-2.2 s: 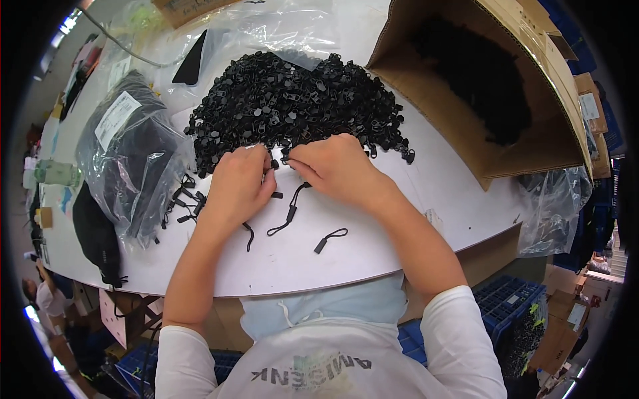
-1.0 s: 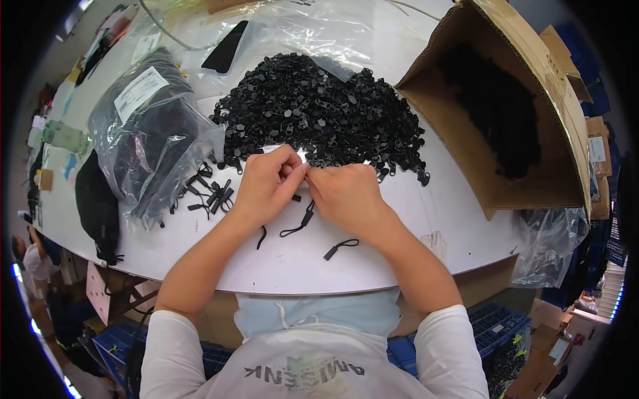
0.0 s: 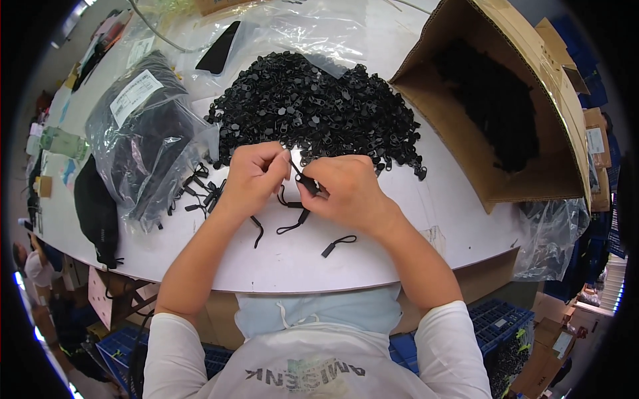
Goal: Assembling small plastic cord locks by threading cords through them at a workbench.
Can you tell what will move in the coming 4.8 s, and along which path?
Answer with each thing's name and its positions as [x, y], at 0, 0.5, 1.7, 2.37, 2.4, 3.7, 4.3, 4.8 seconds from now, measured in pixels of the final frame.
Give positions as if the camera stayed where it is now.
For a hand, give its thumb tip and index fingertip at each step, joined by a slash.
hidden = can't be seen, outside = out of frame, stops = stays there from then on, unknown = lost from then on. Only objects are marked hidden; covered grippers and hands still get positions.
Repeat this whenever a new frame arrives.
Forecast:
black pull cord with plastic tab: [307, 182] [313, 173] [313, 173] [314, 176] [317, 179] [346, 223] hidden hidden
small black zipper slider: [301, 179] [303, 165] hidden hidden hidden [359, 224] hidden hidden
left hand: [289, 157]/[285, 176] [296, 168]/[305, 158] [298, 173]/[308, 161] [302, 167]/[303, 164] [305, 170]/[305, 167] [328, 221]/[312, 216] [217, 35]/[210, 33] [227, 48]/[223, 38]
right hand: [305, 182]/[312, 179] [303, 176]/[309, 170] [315, 178]/[323, 174] [306, 182]/[322, 179] [306, 183]/[323, 179] [361, 235]/[376, 229] [412, 206]/[438, 168] [323, 290]/[330, 243]

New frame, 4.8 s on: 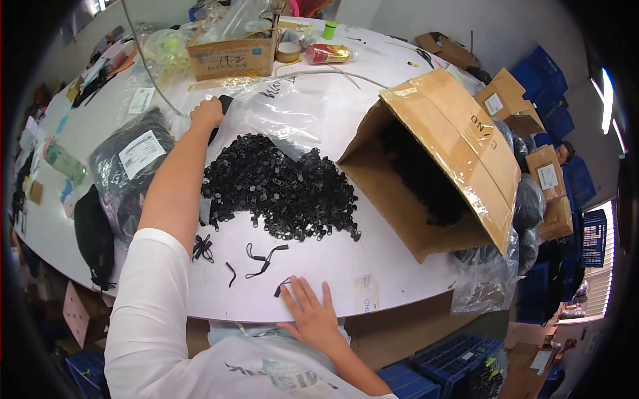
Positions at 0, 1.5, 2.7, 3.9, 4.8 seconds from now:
black pull cord with plastic tab: [282, 286] hidden [304, 275] [270, 292] hidden
left hand: [215, 115]/[212, 104] [263, 235]/[249, 225] [263, 226]/[251, 220] [252, 274]/[249, 275] [269, 284]/[265, 291]
right hand: [282, 323]/[286, 286] [309, 281]/[314, 270] [311, 274]/[307, 263] [277, 286]/[279, 283] [271, 293]/[276, 288]

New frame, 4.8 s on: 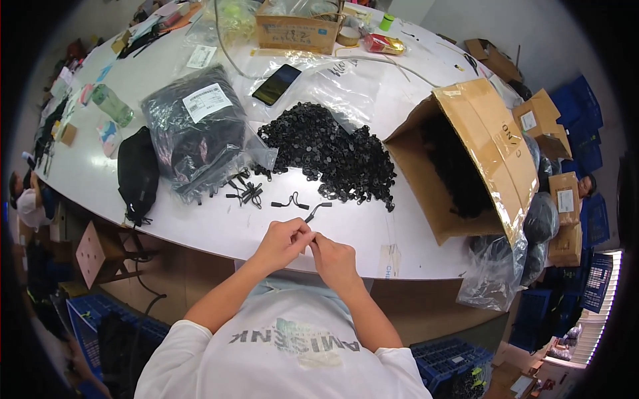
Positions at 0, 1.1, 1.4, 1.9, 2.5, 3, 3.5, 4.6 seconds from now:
black pull cord with plastic tab: hidden [306, 261] [311, 254] [315, 259] [294, 255] hidden hidden hidden
black pull cord with plastic tab: [284, 204] [284, 204] [284, 204] [284, 204] [284, 204] [284, 204] [266, 212] [301, 218]
left hand: [310, 234]/[304, 240] [295, 257]/[305, 252] [304, 255]/[312, 249] [312, 259]/[311, 253] [292, 249]/[283, 248] [278, 234]/[270, 233] [257, 225]/[251, 227] [266, 178]/[259, 174]
right hand: [310, 243]/[314, 240] [306, 262]/[310, 261] [309, 258]/[314, 257] [308, 257]/[315, 261] [302, 264]/[307, 267] [332, 221]/[353, 195] [267, 217]/[270, 201] [360, 220]/[356, 236]

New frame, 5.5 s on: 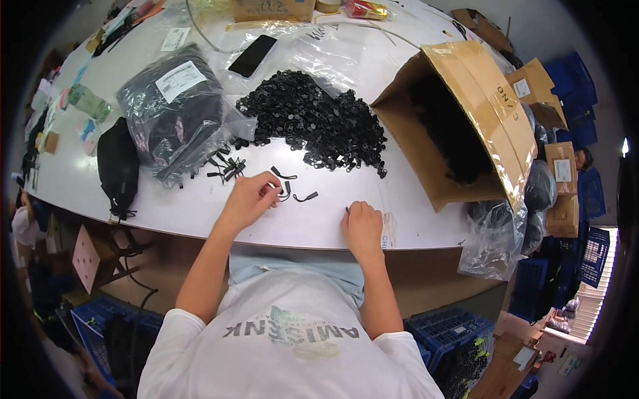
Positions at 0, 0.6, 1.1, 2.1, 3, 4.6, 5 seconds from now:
black pull cord with plastic tab: [347, 209] [312, 225] [297, 220] [303, 246] [303, 242] [282, 246] hidden
small black zipper slider: hidden [297, 211] [295, 220] [298, 240] hidden [288, 249] hidden
left hand: [277, 189]/[276, 190] [294, 216]/[292, 212] [292, 217]/[287, 220] [294, 227]/[297, 230] [298, 245]/[304, 237] [274, 238]/[265, 241] [251, 208]/[247, 213]
right hand: [347, 215]/[353, 211] [316, 227]/[316, 227] [301, 226]/[307, 224] [295, 247]/[304, 248] [302, 246]/[310, 246] [291, 255]/[305, 257] [326, 196]/[342, 173]

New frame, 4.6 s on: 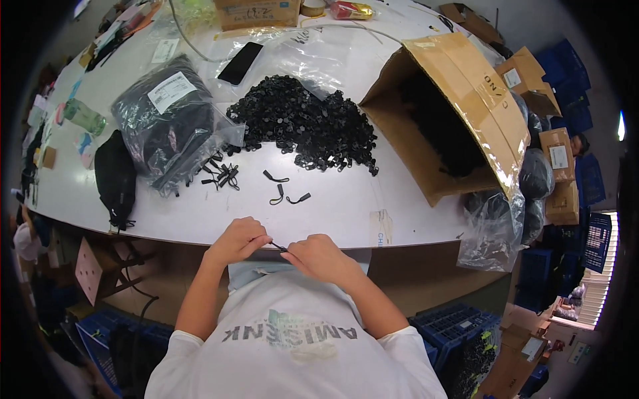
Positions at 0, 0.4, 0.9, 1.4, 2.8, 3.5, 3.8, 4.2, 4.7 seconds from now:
black pull cord with plastic tab: [273, 179] [273, 179] [272, 173] [339, 195] [357, 218] [328, 223] [316, 215] [296, 201] [296, 206]
small black zipper slider: hidden hidden hidden hidden hidden hidden [276, 187] [287, 200] hidden
left hand: [269, 239]/[261, 242] [246, 210]/[242, 215] [245, 202]/[241, 208] [259, 154]/[244, 149] [274, 181]/[272, 177] [278, 191]/[273, 189] [272, 182]/[269, 182] [284, 194]/[279, 197] [295, 203]/[290, 204]
right hand: [287, 255]/[301, 256] [319, 195]/[335, 171] [272, 184]/[278, 182] [343, 179]/[340, 201] [367, 205]/[359, 215] [331, 223]/[331, 237] [311, 216]/[304, 215] [300, 208]/[302, 205] [302, 214]/[305, 212]

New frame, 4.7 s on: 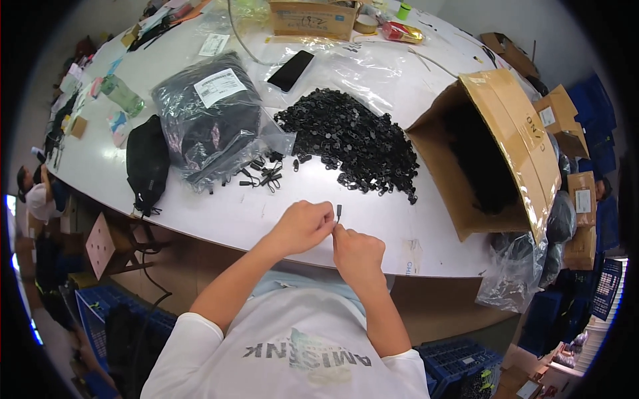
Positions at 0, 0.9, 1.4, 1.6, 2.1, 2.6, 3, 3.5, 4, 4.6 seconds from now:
black pull cord with plastic tab: [334, 226] [333, 235] [333, 262] [337, 259] [341, 258] [336, 260] [345, 271] [345, 265] [329, 255] [426, 218]
small black zipper slider: hidden hidden [330, 258] [332, 254] [336, 251] [334, 258] [337, 259] [342, 260] [331, 258] [429, 216]
left hand: [332, 223]/[327, 223] [330, 231]/[325, 237] [328, 243]/[321, 254] [330, 238]/[330, 243] [331, 244]/[334, 241] [329, 263]/[334, 257] [341, 273]/[340, 268] [338, 253]/[339, 250] [325, 243]/[314, 244] [298, 179]/[285, 165]
right hand: [337, 234]/[340, 233] [331, 240]/[339, 245] [327, 261]/[337, 265] [327, 259]/[337, 264] [330, 255]/[335, 257] [333, 262]/[339, 261] [336, 267]/[345, 269] [339, 267]/[343, 266] [330, 261]/[335, 263] [444, 210]/[435, 203]

